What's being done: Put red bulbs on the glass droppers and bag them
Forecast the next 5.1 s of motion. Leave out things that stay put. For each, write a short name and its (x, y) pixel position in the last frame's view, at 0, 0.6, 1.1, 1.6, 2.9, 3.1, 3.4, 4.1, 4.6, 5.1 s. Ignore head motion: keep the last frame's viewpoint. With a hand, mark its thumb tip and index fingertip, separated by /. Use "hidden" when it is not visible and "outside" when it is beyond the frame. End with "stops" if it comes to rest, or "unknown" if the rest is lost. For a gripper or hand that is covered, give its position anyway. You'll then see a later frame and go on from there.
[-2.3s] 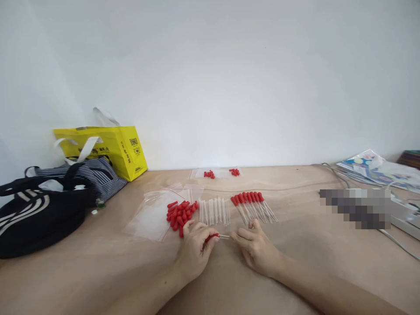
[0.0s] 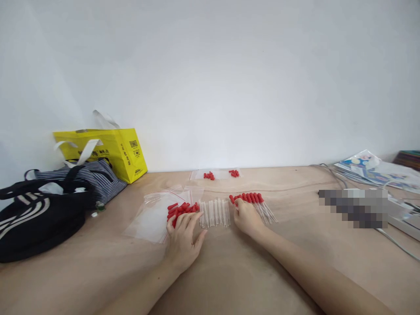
red rubber bulb: hidden hidden hidden (178, 221) (218, 229) (216, 232) (217, 237) (219, 243) (221, 241) (231, 201)
glass dropper tube: (224, 213) (224, 213) (224, 213) (229, 205) (230, 229) (229, 232) (229, 237) (230, 242) (228, 240) (239, 211)
left hand: (202, 229)/(204, 215) (184, 221)/(183, 213) (186, 219)/(184, 215) (183, 219)/(184, 220) (219, 232)/(221, 238) (219, 232)/(221, 238) (220, 237)/(221, 242) (224, 243)/(225, 248) (221, 241)/(225, 242) (209, 232)/(212, 219)
right hand: (240, 211)/(236, 209) (234, 207)/(234, 208) (230, 211)/(233, 212) (234, 210)/(236, 215) (242, 236)/(229, 230) (243, 237)/(229, 233) (247, 243)/(232, 242) (241, 243)/(232, 247) (235, 241)/(230, 242) (246, 210)/(241, 208)

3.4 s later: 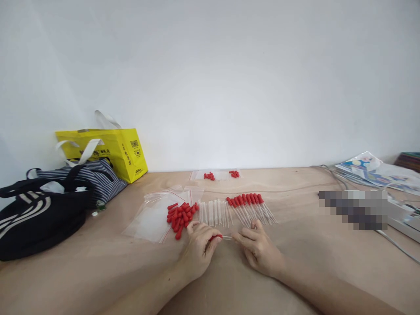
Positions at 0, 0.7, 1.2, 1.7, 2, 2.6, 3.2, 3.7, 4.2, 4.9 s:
red rubber bulb: (217, 237) (219, 244) (220, 241) (230, 201) stops
glass dropper tube: (228, 237) (229, 243) (227, 240) (238, 212) (235, 209) hidden hidden hidden (235, 214) (235, 214)
glass dropper tube: hidden hidden hidden hidden hidden hidden (223, 214) (226, 216) (232, 226) (235, 221)
left hand: (219, 237)/(221, 242) (223, 243)/(225, 249) (221, 241)/(224, 242) (208, 233)/(212, 219) (207, 233)/(211, 222) (190, 218)/(190, 212) (189, 218)/(187, 216) (192, 212)/(190, 211) (195, 209)/(196, 209) (207, 224)/(215, 223)
right hand: (246, 243)/(231, 242) (240, 244)/(232, 247) (234, 241)/(229, 243) (246, 211)/(241, 208) (241, 208)/(240, 205) (237, 208)/(237, 208) (232, 213)/(235, 215) (235, 217)/(237, 221) (245, 230)/(245, 236) (246, 225)/(240, 229)

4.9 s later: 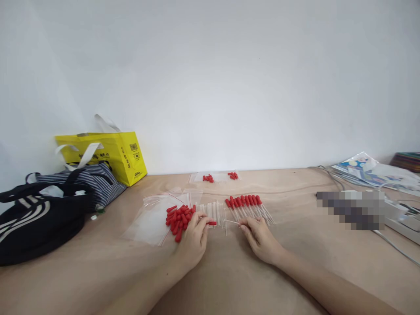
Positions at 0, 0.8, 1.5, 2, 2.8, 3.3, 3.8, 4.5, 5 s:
red rubber bulb: (211, 223) (211, 230) (215, 241) (214, 240) (222, 210) (226, 203) stops
glass dropper tube: (234, 222) (226, 231) (227, 241) (226, 239) (233, 219) hidden hidden hidden hidden
red rubber bulb: hidden hidden hidden hidden hidden hidden hidden (184, 219) (214, 242)
glass dropper tube: hidden hidden hidden hidden hidden hidden (221, 215) (221, 217) (234, 213)
left hand: (206, 226)/(214, 225) (212, 231)/(215, 231) (217, 241)/(219, 246) (220, 242)/(221, 239) (209, 231)/(209, 217) (191, 221)/(187, 211) (185, 217)/(182, 217) (189, 215)/(187, 218) (207, 246)/(212, 245)
right hand: (244, 227)/(239, 231) (239, 235)/(227, 233) (238, 242)/(232, 247) (234, 239)/(229, 245) (237, 222)/(233, 224) (230, 215)/(230, 212) (226, 217)/(229, 218) (225, 218)/(227, 220) (239, 222)/(238, 227)

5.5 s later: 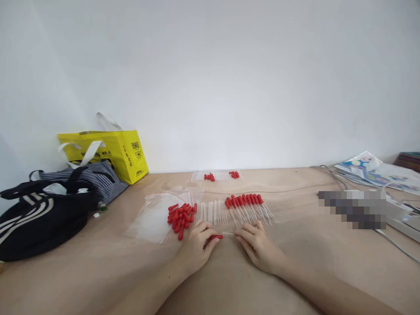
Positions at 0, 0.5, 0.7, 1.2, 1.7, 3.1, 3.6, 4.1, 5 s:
red rubber bulb: (217, 237) (214, 233) (213, 235) (217, 243) (217, 243) (228, 202) stops
glass dropper tube: (230, 234) (229, 234) (228, 236) (230, 243) (229, 243) hidden hidden hidden hidden
red rubber bulb: hidden hidden hidden hidden hidden hidden hidden (173, 206) (214, 240)
glass dropper tube: hidden hidden hidden hidden hidden hidden hidden (224, 214) (235, 212)
left hand: (217, 238)/(220, 240) (216, 234)/(219, 234) (217, 234)/(219, 236) (223, 243)/(222, 247) (224, 244)/(222, 247) (175, 214)/(178, 213) (173, 211)/(174, 210) (172, 206)/(170, 208) (215, 241)/(218, 241)
right hand: (241, 239)/(233, 240) (238, 243)/(230, 243) (238, 244)/(229, 246) (242, 247)/(233, 248) (236, 243)/(231, 249) (235, 209)/(233, 209) (234, 210)/(233, 210) (227, 211)/(231, 214) (239, 218)/(237, 223)

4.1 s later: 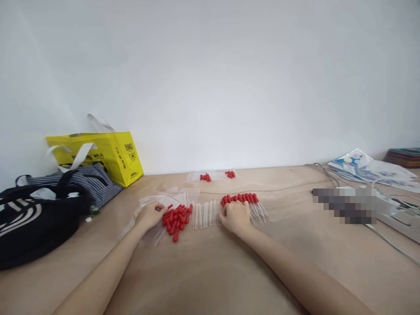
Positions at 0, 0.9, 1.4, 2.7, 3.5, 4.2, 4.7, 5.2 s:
red rubber bulb: (168, 208) (209, 241) (215, 235) (221, 247) (222, 247) (246, 199) (250, 199) hidden
glass dropper tube: (220, 214) (230, 213) (231, 234) (228, 247) (230, 246) (252, 209) hidden hidden
left hand: (168, 208)/(165, 210) (210, 242)/(214, 242) (216, 237)/(217, 238) (222, 247)/(225, 249) (222, 246)/(228, 249) (209, 234)/(213, 223) (189, 222)/(188, 222) (183, 223)/(185, 218)
right hand: (222, 212)/(226, 214) (234, 218)/(232, 223) (244, 236)/(237, 240) (236, 247)/(229, 245) (238, 246)/(233, 246) (254, 208)/(250, 204) (252, 207)/(251, 204) (230, 209)/(232, 213)

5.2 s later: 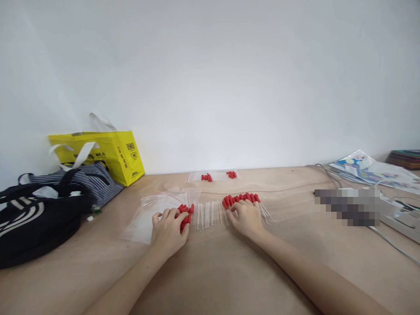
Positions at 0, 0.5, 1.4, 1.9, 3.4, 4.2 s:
red rubber bulb: hidden (185, 219) (217, 240) (216, 233) (215, 230) (222, 199)
glass dropper tube: hidden (219, 213) (234, 234) (231, 234) (227, 229) (230, 209)
left hand: (185, 223)/(187, 218) (185, 218)/(186, 219) (219, 240)/(221, 242) (219, 234)/(222, 232) (218, 231)/(220, 233) (202, 222)/(200, 208)
right hand: (232, 209)/(234, 213) (226, 211)/(225, 212) (249, 232)/(239, 236) (243, 236)/(236, 238) (232, 229)/(230, 229) (233, 212)/(231, 213)

